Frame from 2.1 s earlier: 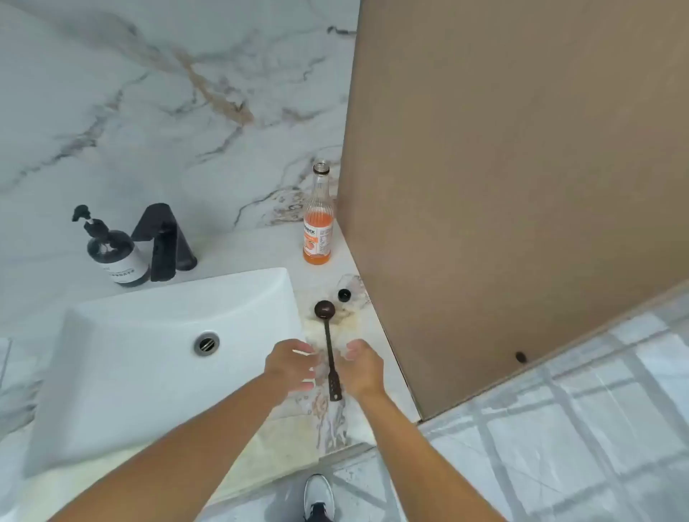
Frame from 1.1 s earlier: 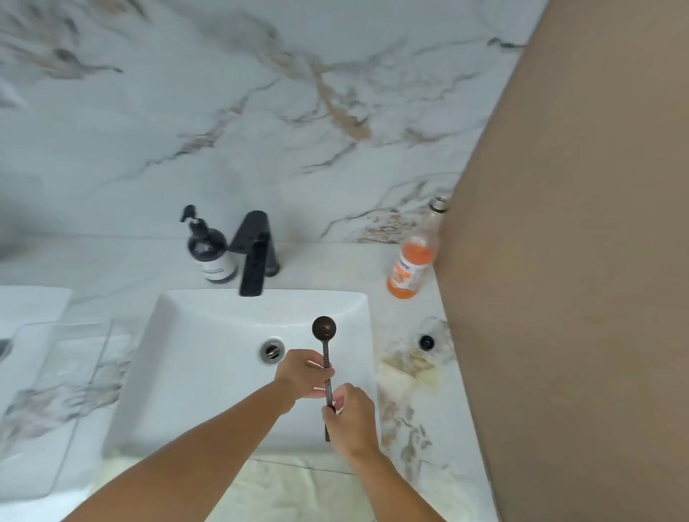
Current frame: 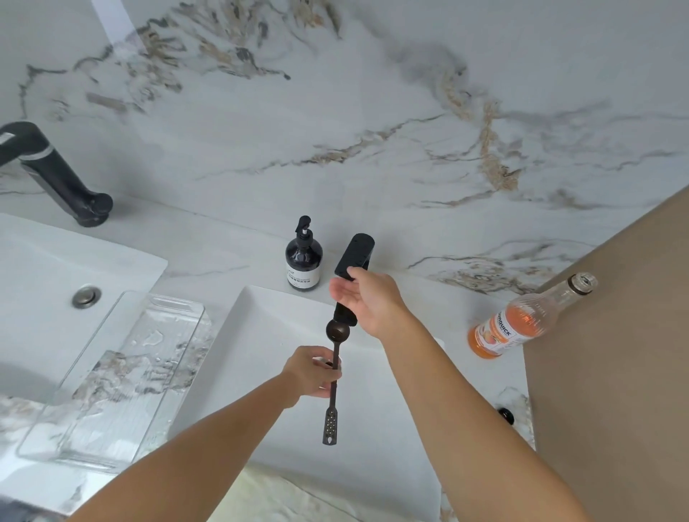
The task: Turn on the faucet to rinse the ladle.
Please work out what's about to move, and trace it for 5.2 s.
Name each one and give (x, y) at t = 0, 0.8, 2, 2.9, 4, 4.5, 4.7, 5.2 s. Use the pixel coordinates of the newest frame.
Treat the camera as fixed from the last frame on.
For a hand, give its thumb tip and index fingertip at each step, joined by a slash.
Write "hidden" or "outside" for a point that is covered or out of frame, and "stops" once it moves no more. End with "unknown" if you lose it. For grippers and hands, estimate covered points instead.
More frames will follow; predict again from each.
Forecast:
dark brown long-handled ladle: (334, 382) (336, 384) (358, 389) (380, 320) (375, 316) (385, 313) (386, 319) (382, 314)
left hand: (340, 375)/(341, 368) (340, 372)/(343, 370) (343, 334)/(352, 336) (334, 339)/(342, 332) (332, 339)/(335, 346) (337, 335)/(345, 344) (337, 329)/(337, 343) (334, 346)/(347, 341)
right hand: (346, 272)/(340, 277) (339, 338)/(343, 334) (345, 349)/(357, 382) (353, 324)/(370, 320) (355, 326)/(351, 333) (360, 322)/(358, 334) (359, 325)/(358, 332) (357, 325)/(352, 331)

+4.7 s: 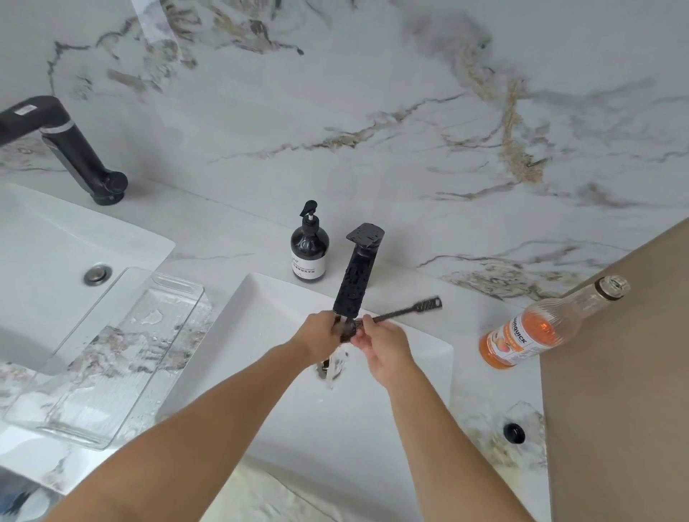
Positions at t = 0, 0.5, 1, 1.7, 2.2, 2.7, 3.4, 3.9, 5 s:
dark brown long-handled ladle: (390, 315) (386, 309) (387, 325) (390, 335) (394, 328) (391, 327) (334, 325) (296, 329) (357, 328)
left hand: (337, 322)/(337, 337) (333, 339)/(347, 335) (343, 319)/(342, 337) (337, 321)/(345, 319) (344, 311)/(356, 319) (346, 318)/(362, 338) (290, 326)/(287, 340) (249, 326)/(250, 327) (307, 315)/(318, 307)
right hand: (362, 319)/(359, 326) (359, 319)/(353, 325) (360, 319)/(347, 319) (357, 330)/(359, 323) (357, 327)/(361, 319) (348, 328)/(351, 324) (350, 317)/(351, 317) (352, 317)/(349, 319) (414, 347)/(417, 337)

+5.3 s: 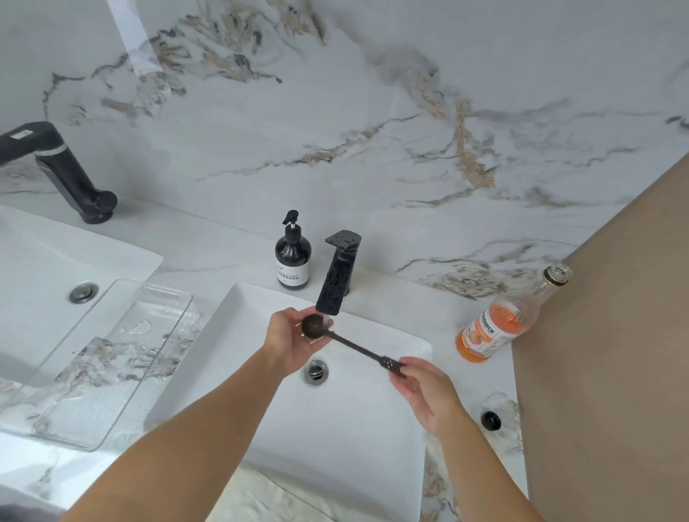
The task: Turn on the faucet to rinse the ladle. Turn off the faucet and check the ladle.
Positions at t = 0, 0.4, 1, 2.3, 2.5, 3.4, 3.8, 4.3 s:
dark brown long-handled ladle: (354, 347) (350, 363) (358, 361) (341, 384) (336, 382) (319, 387) (317, 316) (325, 287)
left hand: (307, 321)/(320, 314) (326, 320)/(336, 317) (325, 331)/(330, 337) (318, 325)/(338, 327) (316, 323)/(334, 322) (318, 314)/(336, 323) (308, 251)/(346, 250) (318, 205)/(356, 196)
right hand: (398, 369)/(397, 365) (365, 386)/(356, 395) (382, 378)/(377, 389) (350, 395)/(352, 405) (374, 280)/(364, 256) (323, 364)/(309, 392) (321, 299)/(306, 329) (316, 297)/(300, 306)

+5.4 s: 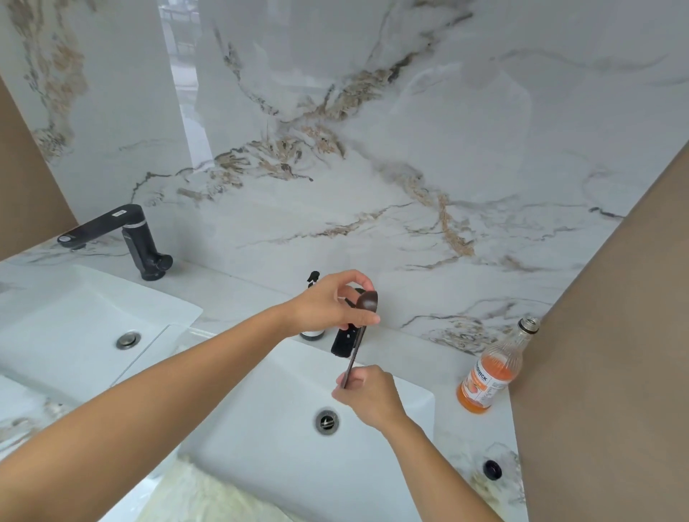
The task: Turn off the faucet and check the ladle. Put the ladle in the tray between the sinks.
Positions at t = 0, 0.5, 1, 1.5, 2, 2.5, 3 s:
dark brown long-handled ladle: (356, 343) (343, 325) (270, 303) (164, 324) (154, 392) stops
left hand: (380, 320)/(372, 298) (342, 322)/(340, 315) (272, 292)/(272, 285) (171, 311)/(169, 304) (168, 377)/(165, 376) (171, 381)/(168, 379) (172, 380)/(172, 382)
right hand: (335, 397)/(335, 392) (312, 380)/(332, 387) (270, 345)/(271, 341) (148, 361)/(157, 353) (131, 423)/(150, 413) (151, 422)/(154, 420) (151, 416)/(144, 413)

